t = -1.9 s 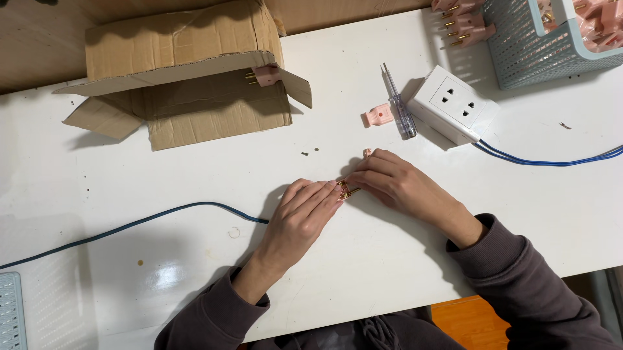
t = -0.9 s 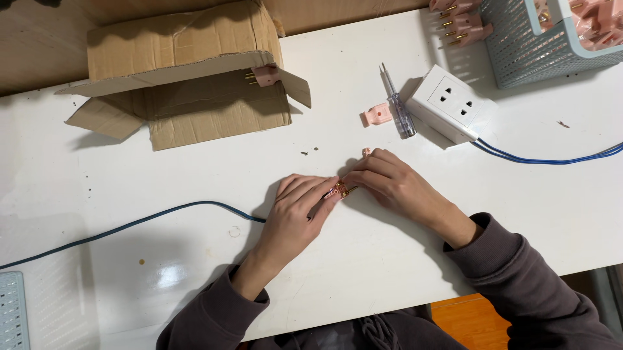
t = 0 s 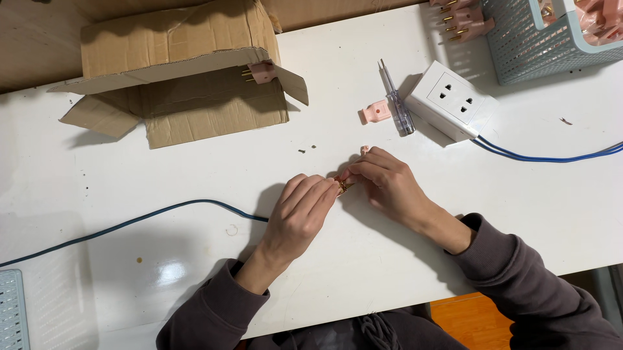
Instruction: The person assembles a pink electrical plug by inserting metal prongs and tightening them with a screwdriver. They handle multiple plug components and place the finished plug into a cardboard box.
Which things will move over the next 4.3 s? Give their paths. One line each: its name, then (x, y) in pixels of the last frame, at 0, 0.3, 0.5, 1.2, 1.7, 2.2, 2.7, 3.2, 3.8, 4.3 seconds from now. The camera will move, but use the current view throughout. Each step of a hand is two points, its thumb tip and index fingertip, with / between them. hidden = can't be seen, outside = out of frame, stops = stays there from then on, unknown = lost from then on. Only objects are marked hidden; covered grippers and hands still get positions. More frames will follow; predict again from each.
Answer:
left hand: (338, 189)/(339, 187) (345, 191)/(331, 170) (340, 191)/(335, 167) (337, 192)/(339, 181) (338, 192)/(339, 180) (334, 193)/(337, 183) (332, 194)/(338, 183) (334, 192)/(337, 182) (334, 192)/(341, 183) (335, 192)/(338, 176)

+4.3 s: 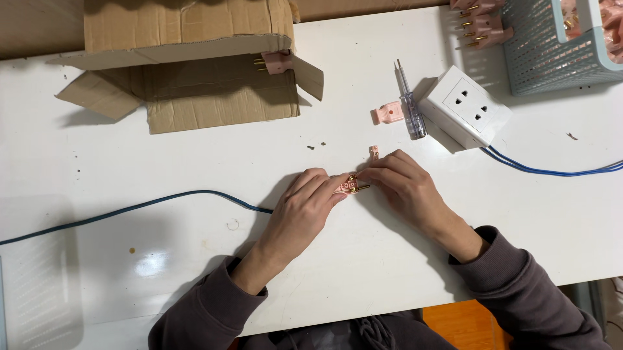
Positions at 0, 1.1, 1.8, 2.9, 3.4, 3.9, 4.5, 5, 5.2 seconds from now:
clear-handled screwdriver: (410, 103) (410, 103) (410, 103) (410, 103) (406, 111) (405, 174) (396, 184) (388, 187) (374, 188)
small pink clamp piece: (374, 152) (374, 154) (350, 183) stops
left hand: (343, 192)/(348, 176) (343, 194)/(347, 183) (339, 195)/(340, 167) (361, 203)/(343, 173) (352, 194)/(346, 178) stops
right hand: (366, 176)/(363, 178) (375, 159)/(376, 143) (355, 191)/(348, 174) (389, 161)/(391, 141) (418, 124)/(429, 126) (440, 178)/(437, 166) (428, 194)/(417, 183) (408, 203)/(399, 187) (389, 204)/(378, 187)

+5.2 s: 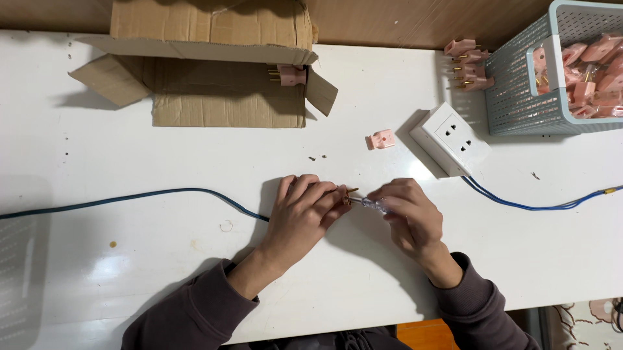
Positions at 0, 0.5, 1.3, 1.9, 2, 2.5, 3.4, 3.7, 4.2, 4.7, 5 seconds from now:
pink plug body with brass prongs: (344, 195) (344, 197) (347, 195) (346, 195) (346, 194) (337, 191) (334, 196) (332, 196) (331, 200) (333, 201) (332, 206)
clear-handled screwdriver: (371, 203) (369, 195) (364, 194) (366, 196) (363, 196) (358, 207) (372, 196) (370, 200) (359, 211) (347, 227) (350, 237)
left hand: (351, 207)/(346, 191) (351, 204)/(344, 192) (350, 203)/(346, 189) (351, 204)/(346, 189) (351, 204)/(346, 191) (341, 204)/(338, 186) (339, 206)/(333, 192) (334, 205)/(331, 190) (338, 208)/(335, 194) (333, 206)/(337, 198) (333, 206)/(333, 198)
right hand: (386, 218)/(377, 202) (381, 203)/(375, 198) (381, 192)/(372, 187) (374, 205)/(372, 200) (384, 214)/(373, 197) (373, 240)/(361, 226) (391, 208)/(395, 184) (396, 212)/(394, 193) (373, 218)/(377, 205) (343, 233)/(349, 223) (356, 254)/(329, 228)

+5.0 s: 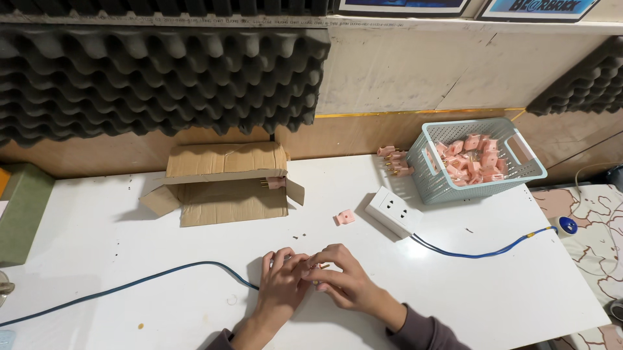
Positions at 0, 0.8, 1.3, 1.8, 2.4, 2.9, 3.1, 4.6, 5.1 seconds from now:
clear-handled screwdriver: (317, 278) (332, 271) (336, 255) (333, 258) (334, 257) (331, 257) (335, 258) hidden (344, 264)
right hand: (322, 287)/(304, 275) (327, 282)/(327, 266) (345, 257)/(335, 237) (344, 256)/(332, 249) (342, 258)/(332, 254) (338, 264)/(330, 261) (337, 261)/(330, 255) unknown

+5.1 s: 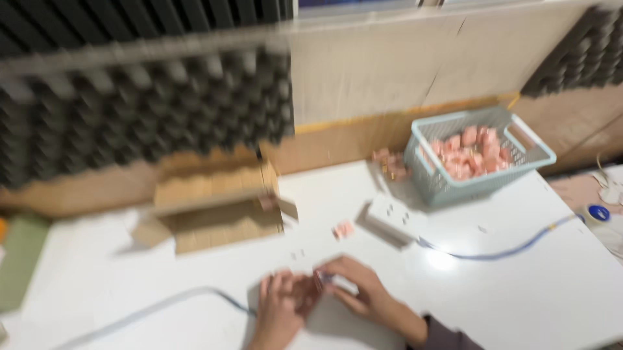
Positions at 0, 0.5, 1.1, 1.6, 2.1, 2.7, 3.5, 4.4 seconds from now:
clear-handled screwdriver: (333, 280) (328, 271) (322, 275) (323, 277) (320, 279) (320, 279) (331, 267) (367, 238)
left hand: (314, 297)/(314, 282) (319, 291)/(314, 278) (319, 291)/(314, 277) (319, 290)/(314, 279) (319, 291)/(314, 278) (318, 292)/(313, 278) (320, 293)/(312, 282) (325, 302)/(307, 269)
right hand: (333, 286)/(323, 275) (335, 273)/(329, 260) (333, 274)/(323, 267) (335, 275)/(325, 273) (333, 276)/(321, 279) (322, 286)/(317, 275) (323, 268)/(337, 254) (378, 250)/(379, 242)

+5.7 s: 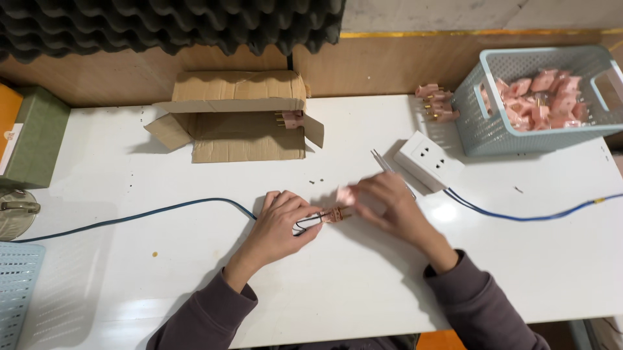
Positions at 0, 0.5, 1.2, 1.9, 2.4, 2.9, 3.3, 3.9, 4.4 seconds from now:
pink plug body with brass prongs: (332, 216) (330, 216) (330, 214) (329, 216) (326, 213) (319, 207) stops
pink plug cover: (346, 195) (333, 214) (332, 213) (331, 214) (327, 211) (320, 206) (317, 202) stops
tiny metal nut: (321, 180) (321, 180) (321, 180) (321, 180) (321, 180) (321, 179) (334, 179) (325, 205) hidden
left hand: (320, 227)/(319, 214) (318, 223)/(320, 215) (318, 219)/(320, 211) (326, 223)/(323, 210) (325, 222)/(323, 208) (312, 216)/(314, 201) stops
right hand: (352, 207)/(350, 189) (339, 224)/(335, 208) (338, 222)/(333, 208) (338, 223)/(330, 206) (334, 222)/(326, 199) (325, 185)/(328, 178) (335, 183)/(333, 182) (330, 207)/(327, 205) (325, 208)/(325, 203)

